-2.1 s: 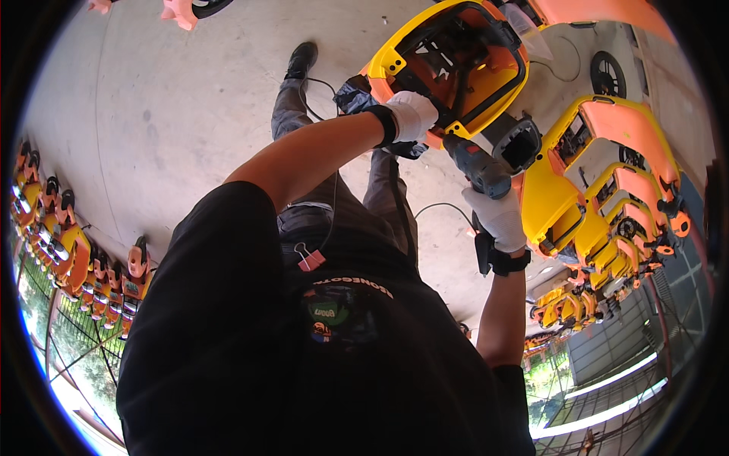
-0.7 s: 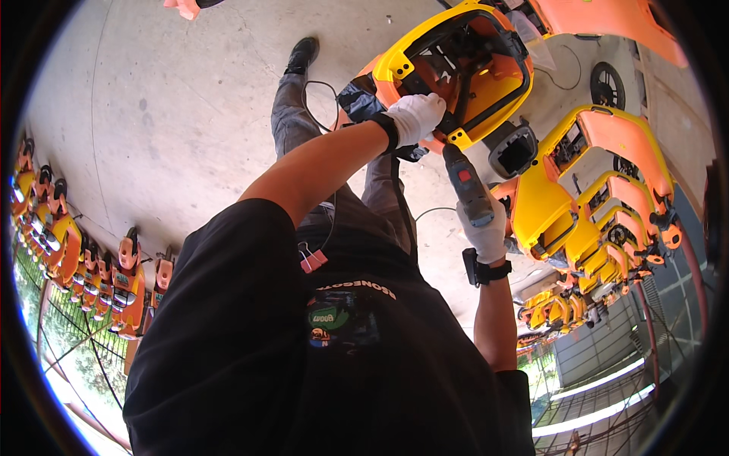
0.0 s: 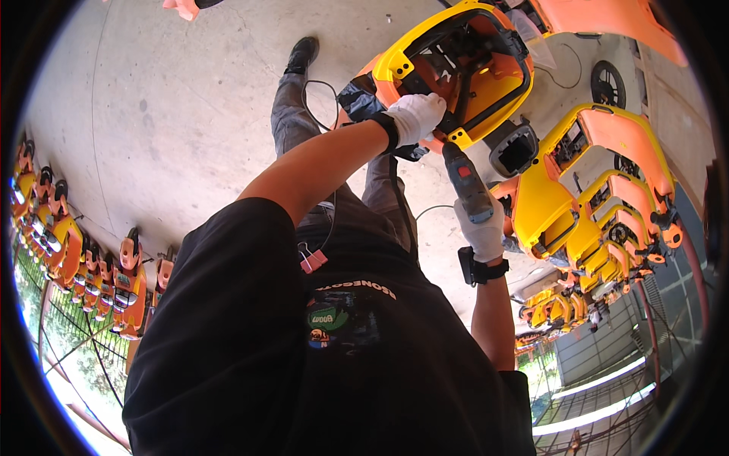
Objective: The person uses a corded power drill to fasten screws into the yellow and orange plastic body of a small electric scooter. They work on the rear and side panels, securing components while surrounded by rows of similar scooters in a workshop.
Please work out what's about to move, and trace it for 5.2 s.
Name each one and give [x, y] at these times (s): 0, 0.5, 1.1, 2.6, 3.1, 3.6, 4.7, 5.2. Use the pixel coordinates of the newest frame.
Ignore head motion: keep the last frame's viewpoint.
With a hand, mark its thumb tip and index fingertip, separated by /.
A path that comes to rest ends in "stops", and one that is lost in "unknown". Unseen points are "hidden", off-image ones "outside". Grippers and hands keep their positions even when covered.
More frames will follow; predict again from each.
dark teal power drill: [467, 184] [455, 183] [452, 181] [470, 200] [481, 224] [474, 223] [481, 226] [482, 230]
left hand: [429, 138]/[437, 106] [429, 138]/[436, 109] [430, 138]/[437, 112] [431, 135]/[436, 108] [391, 136]/[402, 141] [416, 123]/[410, 134] [426, 126]/[428, 132] [426, 128]/[423, 141]
right hand: [457, 204]/[468, 193] [453, 200]/[463, 191] [452, 199]/[465, 193] [485, 201]/[489, 189] [456, 244]/[464, 226] [451, 242]/[461, 219] [455, 246]/[467, 219] [457, 251]/[468, 221]

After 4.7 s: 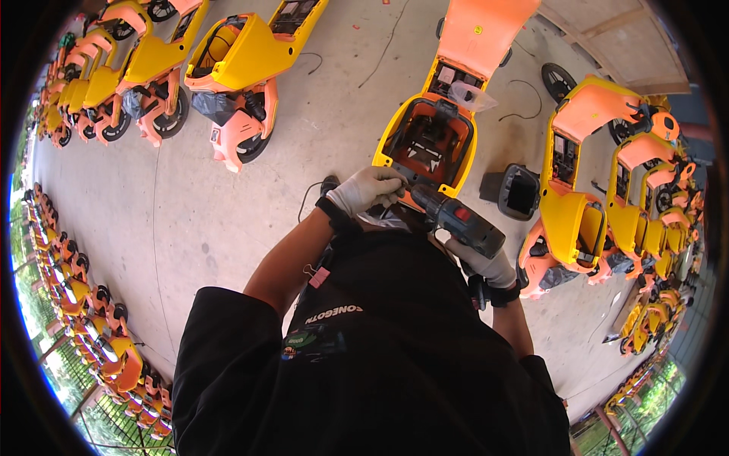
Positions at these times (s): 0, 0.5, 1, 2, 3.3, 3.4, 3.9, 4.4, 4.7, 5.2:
dark teal power drill: [462, 221] [464, 222] [458, 227] [415, 203] [394, 198] [395, 198] [397, 194] [399, 196] [412, 191] [478, 201]
left hand: [399, 180]/[405, 186] [398, 180]/[403, 191] [399, 181]/[401, 192] [391, 184]/[394, 182] [350, 203]/[356, 200] [345, 207]/[351, 202] [345, 206]/[351, 203] [345, 203]/[349, 203] [340, 199]/[344, 200] [392, 176]/[403, 178]
right hand: [452, 244]/[452, 223] [453, 245]/[452, 223] [454, 246]/[451, 222] [417, 212]/[418, 198] [403, 206]/[411, 195] [403, 204]/[412, 194] [409, 201]/[412, 190] [415, 183]/[417, 183] [429, 178]/[426, 173] [461, 232]/[462, 211]

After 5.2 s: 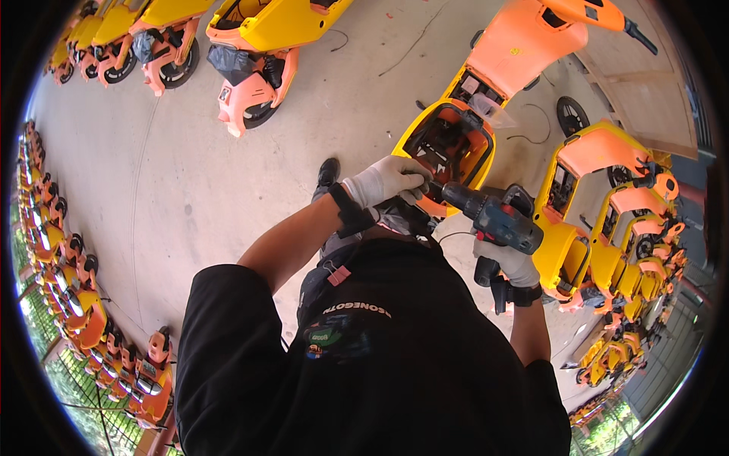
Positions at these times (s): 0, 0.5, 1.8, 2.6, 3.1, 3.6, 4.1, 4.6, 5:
dark teal power drill: [499, 220] [498, 241] [493, 232] [472, 202] [454, 176] [457, 183] [474, 179] [475, 143] [455, 145]
left hand: [422, 177]/[430, 181] [436, 182]/[437, 192] [434, 200]/[421, 214] [425, 208]/[416, 218] [394, 196]/[387, 205] [418, 203]/[409, 215] [434, 171]/[431, 195] [398, 154]/[384, 164] [404, 152]/[387, 159]
right hand: [478, 245]/[482, 226] [478, 263]/[483, 246] [485, 258]/[481, 241] [469, 229]/[479, 227] [450, 205]/[471, 199] [462, 206]/[475, 199] [477, 196]/[485, 191] [475, 163]/[492, 158] [456, 164]/[468, 156]

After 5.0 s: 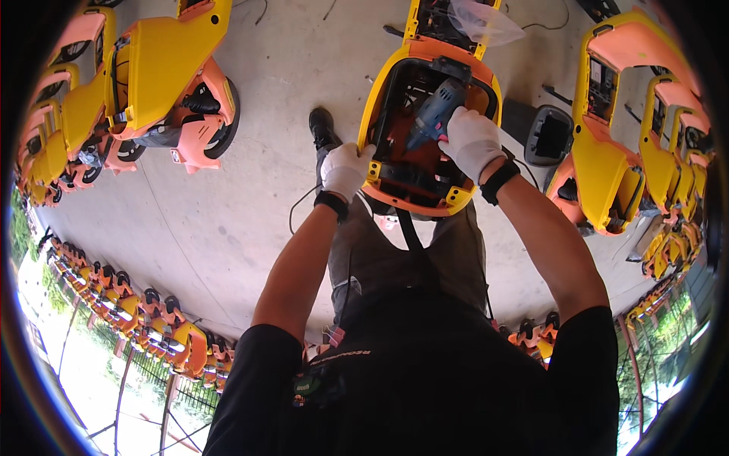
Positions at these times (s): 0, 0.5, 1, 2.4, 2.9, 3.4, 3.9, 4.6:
dark teal power drill: [439, 112] [432, 105] [418, 114] [413, 119] [413, 119] [413, 120] [405, 120] [414, 118]
right hand: [447, 141]/[461, 123] [441, 126]/[449, 115] [431, 134]/[440, 118] [434, 119]/[433, 118] [432, 119]/[433, 117] [432, 120]/[432, 118] [427, 119]/[428, 117] [432, 123]/[437, 122]

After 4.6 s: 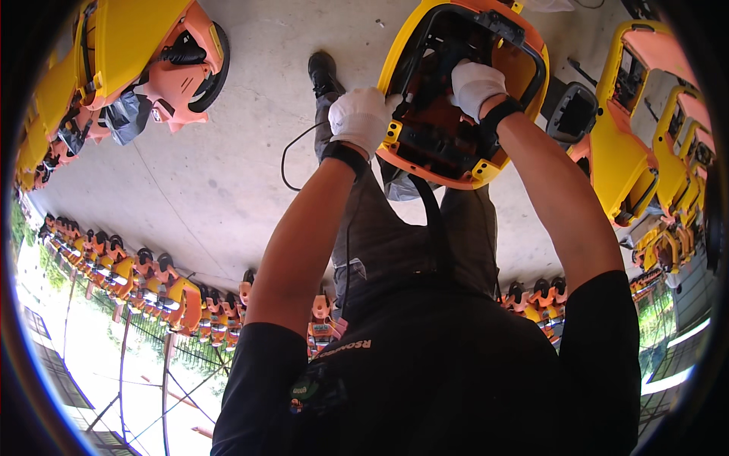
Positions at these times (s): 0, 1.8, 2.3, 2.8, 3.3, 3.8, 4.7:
dark teal power drill: [439, 74] [565, 209] [557, 214] [567, 229] [565, 221] [567, 221] [547, 206]
left hand: [401, 98]/[375, 111] [420, 207]/[446, 190] [422, 194]/[425, 190] [432, 218]/[439, 202] [432, 210]/[434, 209] [435, 215]/[434, 215] [445, 222]/[445, 227]
right hand: [460, 83]/[465, 82] [547, 250]/[574, 222] [536, 258]/[565, 219] [544, 268]/[572, 232] [542, 261]/[573, 231] [547, 262]/[578, 229] [540, 252]/[560, 214]

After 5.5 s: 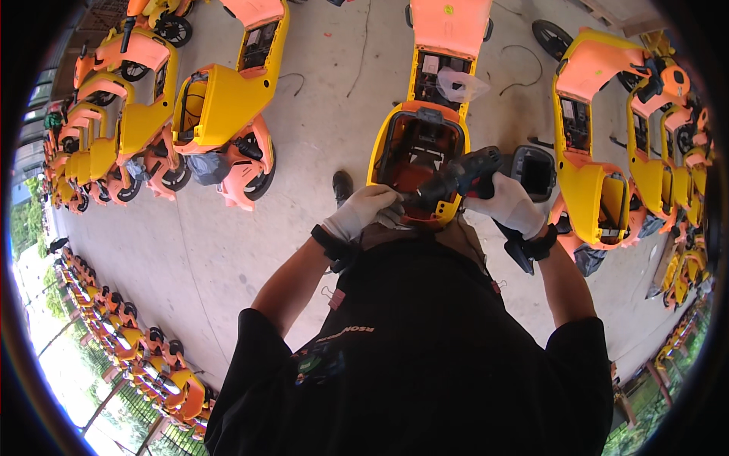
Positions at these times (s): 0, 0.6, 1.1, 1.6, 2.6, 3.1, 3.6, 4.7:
dark teal power drill: [465, 177] [441, 141] [424, 151] [424, 154] [425, 163] [426, 165] [430, 170] [431, 173]
left hand: [394, 191]/[402, 201] [350, 220]/[359, 218] [345, 209]/[351, 211] [387, 183]/[366, 178] stops
right hand: [470, 203]/[483, 186] [455, 158]/[463, 146] [440, 155]/[442, 151] [437, 164]/[438, 160] [437, 168]/[440, 166] [436, 169]/[440, 167] [442, 175]/[445, 172] [441, 176]/[445, 171]

